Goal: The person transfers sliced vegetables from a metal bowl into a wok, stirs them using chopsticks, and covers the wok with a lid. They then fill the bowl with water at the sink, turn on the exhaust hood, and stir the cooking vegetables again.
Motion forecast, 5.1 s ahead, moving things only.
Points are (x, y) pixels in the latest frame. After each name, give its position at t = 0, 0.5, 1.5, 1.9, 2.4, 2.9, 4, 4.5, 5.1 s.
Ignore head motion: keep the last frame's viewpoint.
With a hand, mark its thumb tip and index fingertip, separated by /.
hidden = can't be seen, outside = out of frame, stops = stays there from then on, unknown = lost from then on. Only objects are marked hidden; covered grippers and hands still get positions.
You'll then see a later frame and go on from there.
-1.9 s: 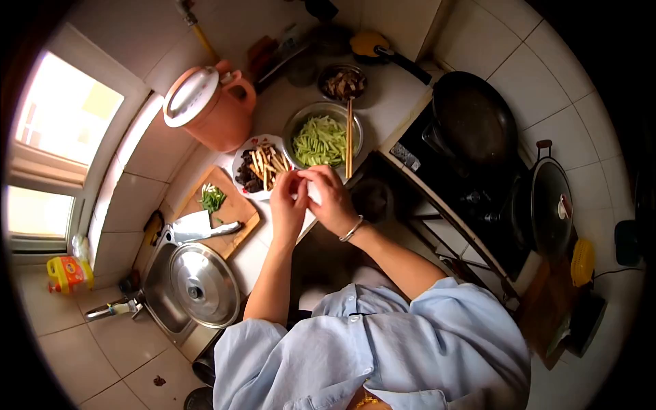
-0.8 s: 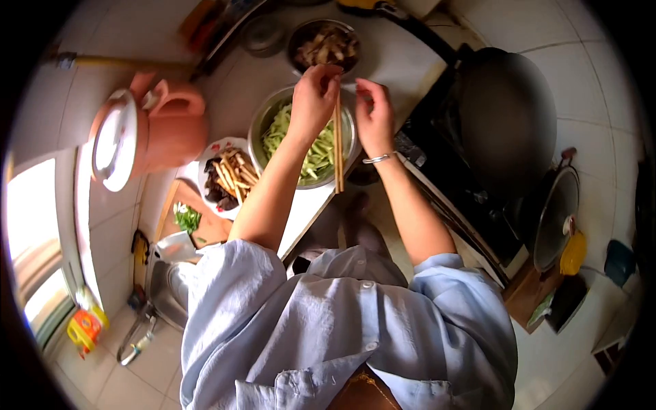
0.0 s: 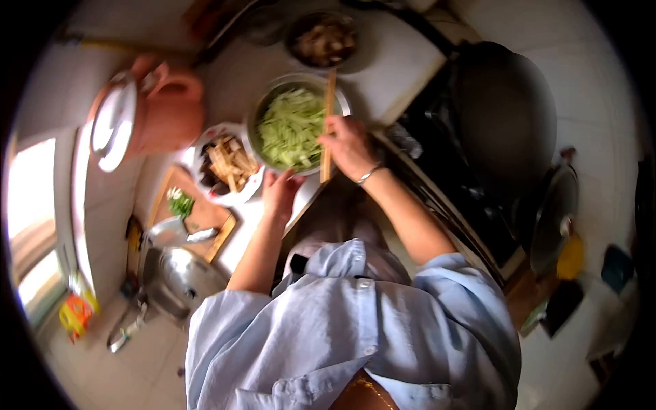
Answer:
stainless steel bowl: (297, 123) (316, 131) (516, 87) (534, 94) (545, 81) (544, 80) (569, 123) (563, 100) (558, 90)
pair of wooden chopsticks: (328, 125) (349, 156) (528, 169) (524, 168) (536, 184) (541, 173) (554, 181) (555, 189) (538, 204)
sliced green vegetables: (293, 128) (313, 137) (548, 127) (573, 162) (578, 202) (578, 202) (554, 189) (557, 193) (568, 205)
left hand: (288, 171)/(283, 162) (301, 184)/(286, 159) (510, 112)/(523, 80) (520, 107)/(561, 96) (532, 94)/(576, 90) (536, 109)/(544, 78) (551, 137)/(596, 136) (544, 120)/(581, 105) (538, 124)/(555, 92)
right hand: (328, 141)/(322, 137) (345, 179)/(352, 171) (540, 175)/(541, 164) (532, 171)/(539, 165) (545, 188)/(553, 184) (549, 179)/(558, 175) (569, 184)/(566, 175) (566, 199)/(562, 191) (545, 213)/(557, 204)

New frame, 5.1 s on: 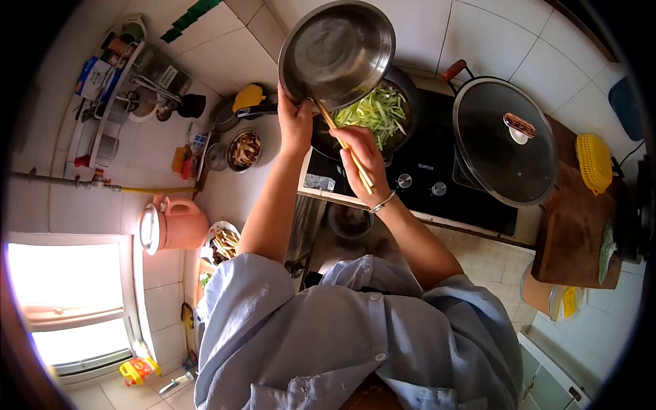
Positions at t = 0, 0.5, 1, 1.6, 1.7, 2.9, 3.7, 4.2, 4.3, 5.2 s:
stainless steel bowl: (336, 55) (319, 55) (308, 74) (304, 84) (307, 83) (249, 205) (257, 201) stops
pair of wooden chopsticks: (345, 147) (376, 141) (383, 125) (405, 124) (404, 124) (298, 208) (305, 202) (302, 199) (293, 190) (367, 101)
left hand: (309, 102)/(294, 75) (299, 98)/(282, 73) (296, 113)/(276, 88) (298, 119)/(283, 102) (300, 118)/(286, 101) (228, 228)/(236, 221) (240, 225)/(248, 220) (250, 226)/(244, 220) (262, 198)/(257, 184) (355, 94)/(362, 85)
right hand: (346, 146)/(340, 131) (375, 154)/(373, 138) (387, 121)/(384, 117) (427, 127)/(419, 122) (427, 127)/(419, 122) (280, 192)/(282, 193) (286, 186)/(291, 190) (289, 193)/(291, 198) (280, 182)/(283, 187) (358, 100)/(359, 98)

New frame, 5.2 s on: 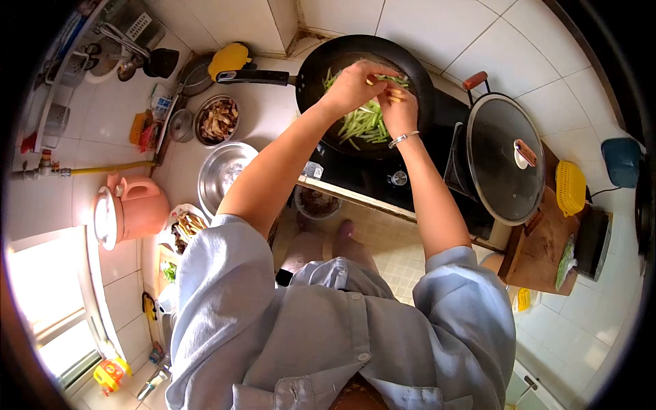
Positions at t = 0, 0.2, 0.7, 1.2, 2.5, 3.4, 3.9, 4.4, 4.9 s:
pair of wooden chopsticks: (387, 92) (367, 95) (398, 96) (373, 89) (397, 103) (427, 91) (374, 101) (436, 132) (430, 160)
left hand: (384, 84)/(393, 75) (361, 90)/(375, 78) (353, 70)/(348, 67) (364, 84)/(362, 75) (328, 90)/(333, 78) (336, 139)/(343, 125) (335, 155)/(343, 144) (342, 189)/(348, 181) (343, 228)/(349, 219)
right hand: (378, 89)/(378, 87) (355, 98)/(355, 91) (390, 84)/(389, 81) (360, 89)/(362, 82) (393, 97)/(390, 95) (425, 85)/(419, 80) (369, 94)/(361, 91) (439, 120)/(431, 120) (425, 154)/(422, 150)

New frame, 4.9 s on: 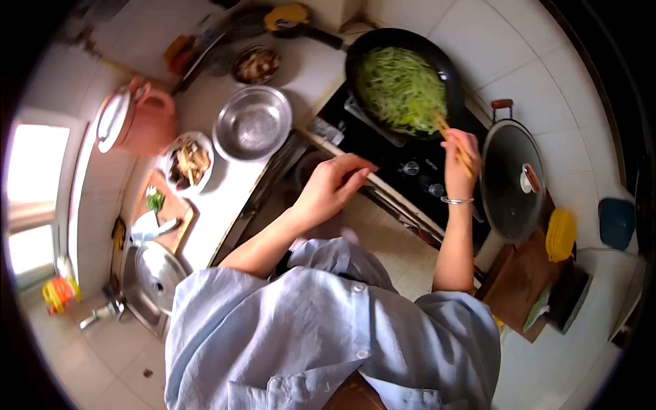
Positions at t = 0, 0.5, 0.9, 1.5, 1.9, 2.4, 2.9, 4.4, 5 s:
pair of wooden chopsticks: (454, 145) (288, 153) (259, 145) (256, 138) (255, 143) (253, 136) (240, 153) (241, 145) (241, 145)
steel wok lid with black knob: (160, 277) (160, 277) (160, 277) (160, 277) (160, 277) (160, 277) (160, 277) (157, 286) (149, 288)
left hand: (366, 174)/(372, 170) (280, 177)/(288, 176) (238, 170)/(248, 168) (241, 163)/(242, 154) (240, 166)/(239, 155) (240, 164)/(234, 154) (225, 188)/(216, 176) (154, 307)/(153, 308) (154, 293)/(150, 289)
right hand: (451, 138)/(449, 134) (271, 166)/(267, 160) (246, 162)/(243, 156) (242, 156)/(235, 143) (241, 153)/(237, 141) (240, 154)/(231, 142) (228, 187)/(207, 170) (172, 258)/(173, 254) (157, 292)/(150, 287)

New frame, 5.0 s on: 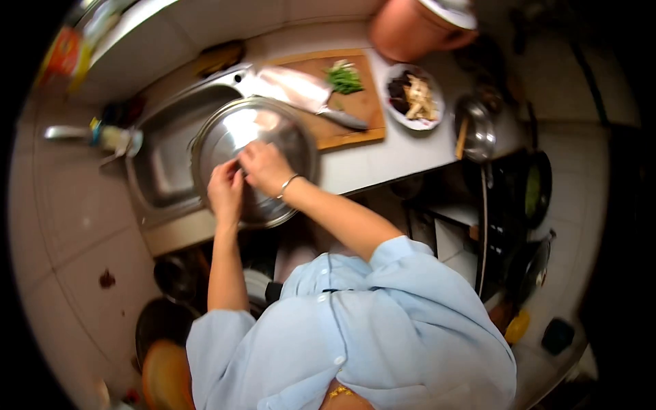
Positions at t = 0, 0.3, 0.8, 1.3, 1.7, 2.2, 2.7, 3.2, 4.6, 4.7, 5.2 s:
pair of wooden chopsticks: (461, 137) (461, 137) (461, 137) (461, 137) (461, 137) (461, 137) (461, 137) (461, 137) (461, 137) (461, 135) (455, 120)
steel wok lid with black knob: (254, 162) (264, 165) (474, 166) (540, 201) (539, 197) (537, 191) stops
left hand: (239, 171)/(235, 161) (247, 175)/(245, 165) (476, 166)/(483, 157) (552, 200)/(553, 197) (551, 201)/(551, 197) (549, 196)/(549, 192) (548, 201)/(547, 195) (532, 221)/(537, 204) (457, 147)/(452, 145) (458, 143)/(452, 142) (451, 140)/(447, 138)
right hand: (249, 174)/(246, 160) (257, 174)/(258, 165) (474, 176)/(494, 162) (544, 203)/(554, 202) (544, 200)/(551, 199) (543, 193)/(550, 192) (543, 193)/(550, 191) (533, 208)/(529, 193) (464, 158)/(462, 157) (463, 155)/(461, 153) (453, 145)/(454, 142)

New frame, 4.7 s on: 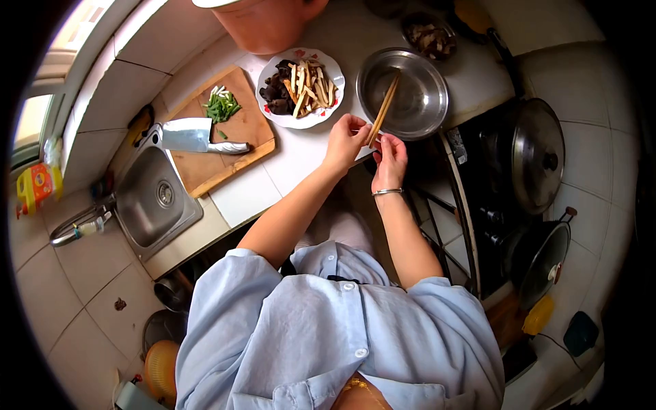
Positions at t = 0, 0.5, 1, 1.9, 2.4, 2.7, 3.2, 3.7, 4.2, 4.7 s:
stainless steel bowl: (402, 93) (402, 93) (402, 93) (402, 93) (402, 93) (404, 94) (266, 115) (148, 199) (157, 194) (152, 195)
pair of wooden chopsticks: (383, 109) (361, 95) (325, 87) (331, 97) stops
left hand: (369, 126)/(364, 126) (347, 128)/(344, 127) (314, 122)/(312, 121) (309, 125)/(302, 116) (367, 114)/(361, 103) (375, 110)/(374, 102) (240, 168)/(233, 150) (143, 230)/(136, 224) (153, 218)/(148, 213) (146, 212)/(145, 214)
right hand: (385, 137)/(385, 135) (352, 135)/(354, 130) (316, 127)/(322, 119) (322, 126)/(331, 111) (459, 102)/(463, 96) (449, 106)/(449, 102) (347, 97)/(347, 79) (173, 182)/(169, 176) (178, 184)/(175, 176) (166, 184)/(169, 172)

